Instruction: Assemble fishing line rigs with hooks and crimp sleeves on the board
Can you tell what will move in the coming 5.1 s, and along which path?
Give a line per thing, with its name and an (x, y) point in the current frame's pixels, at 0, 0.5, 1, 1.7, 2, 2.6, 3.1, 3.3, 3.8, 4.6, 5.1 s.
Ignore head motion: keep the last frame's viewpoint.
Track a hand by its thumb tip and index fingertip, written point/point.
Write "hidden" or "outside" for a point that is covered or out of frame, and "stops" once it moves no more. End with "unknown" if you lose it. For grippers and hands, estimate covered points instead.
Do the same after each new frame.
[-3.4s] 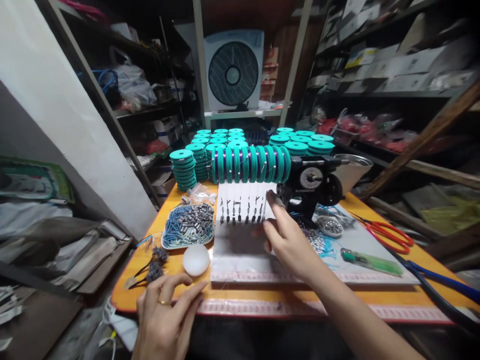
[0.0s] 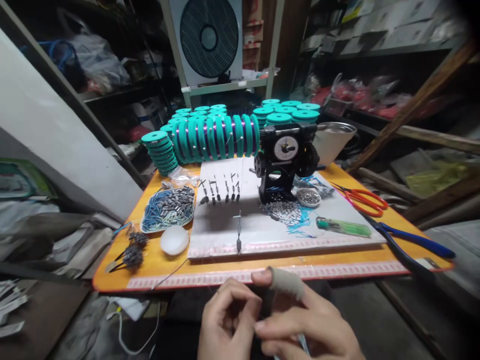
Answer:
fishing line rig with small blue sleeve: (255, 322) (278, 313) (273, 319) (268, 319) (267, 320) (268, 321) (270, 321) (269, 321) stops
left hand: (259, 298)/(260, 313) (264, 315)/(261, 324) (259, 320)/(269, 324) (253, 317)/(261, 327) (253, 316)/(261, 330) (253, 318)/(261, 334) (252, 319)/(259, 338) (253, 322)/(261, 341) (255, 324)/(262, 334) (251, 323)/(257, 336) (253, 326)/(257, 335)
right hand: (264, 341)/(264, 331) (276, 310)/(275, 308) (274, 311)/(270, 315) (266, 309)/(264, 317) (265, 310)/(264, 317) (264, 312)/(263, 319) (264, 314)/(264, 320) (264, 313)/(262, 321) (264, 312)/(259, 316) (261, 310)/(262, 320) (259, 308)/(260, 320)

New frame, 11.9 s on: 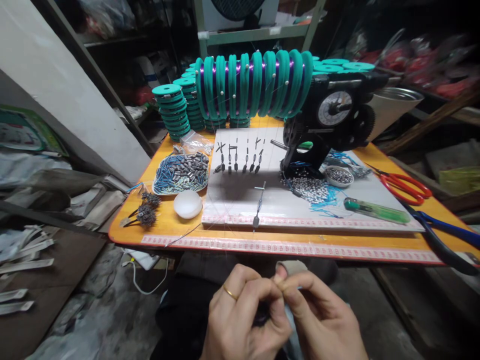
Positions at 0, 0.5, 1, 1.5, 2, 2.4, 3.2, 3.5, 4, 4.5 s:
fishing line rig with small blue sleeve: (283, 291) (282, 290) (285, 292) (285, 292) (284, 292) (284, 291) (288, 292) stops
left hand: (269, 290)/(280, 301) (268, 287)/(280, 298) (270, 289)/(279, 300) (269, 289)/(280, 301) (269, 288)/(279, 299) (268, 289)/(280, 299) (272, 291)/(284, 297) (273, 291)/(282, 286) (277, 291)/(287, 294) (276, 287)/(286, 290)
right hand: (280, 289)/(279, 297) (278, 286)/(277, 297) (283, 281)/(279, 295) (281, 280)/(281, 298) (283, 280)/(279, 297) (279, 288)/(276, 299) (287, 284)/(281, 294) (289, 282)/(286, 290) (295, 284)/(290, 295) (289, 284)/(288, 290)

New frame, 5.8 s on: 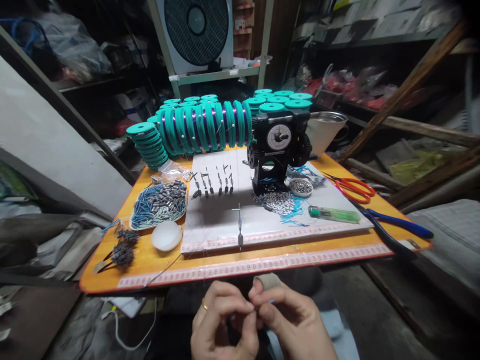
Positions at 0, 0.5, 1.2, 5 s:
right hand: (255, 306)/(255, 307) (254, 305)/(256, 308) (258, 306)/(260, 309) (351, 147)/(344, 158)

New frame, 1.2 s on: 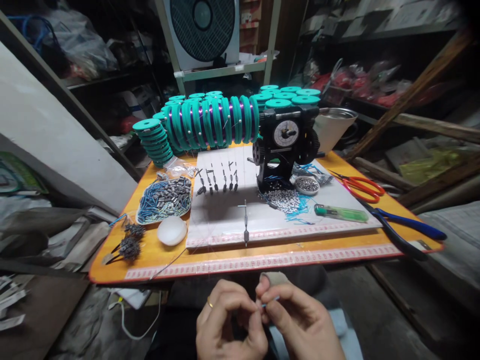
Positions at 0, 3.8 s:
right hand: (263, 300)/(264, 304) (360, 144)/(353, 155)

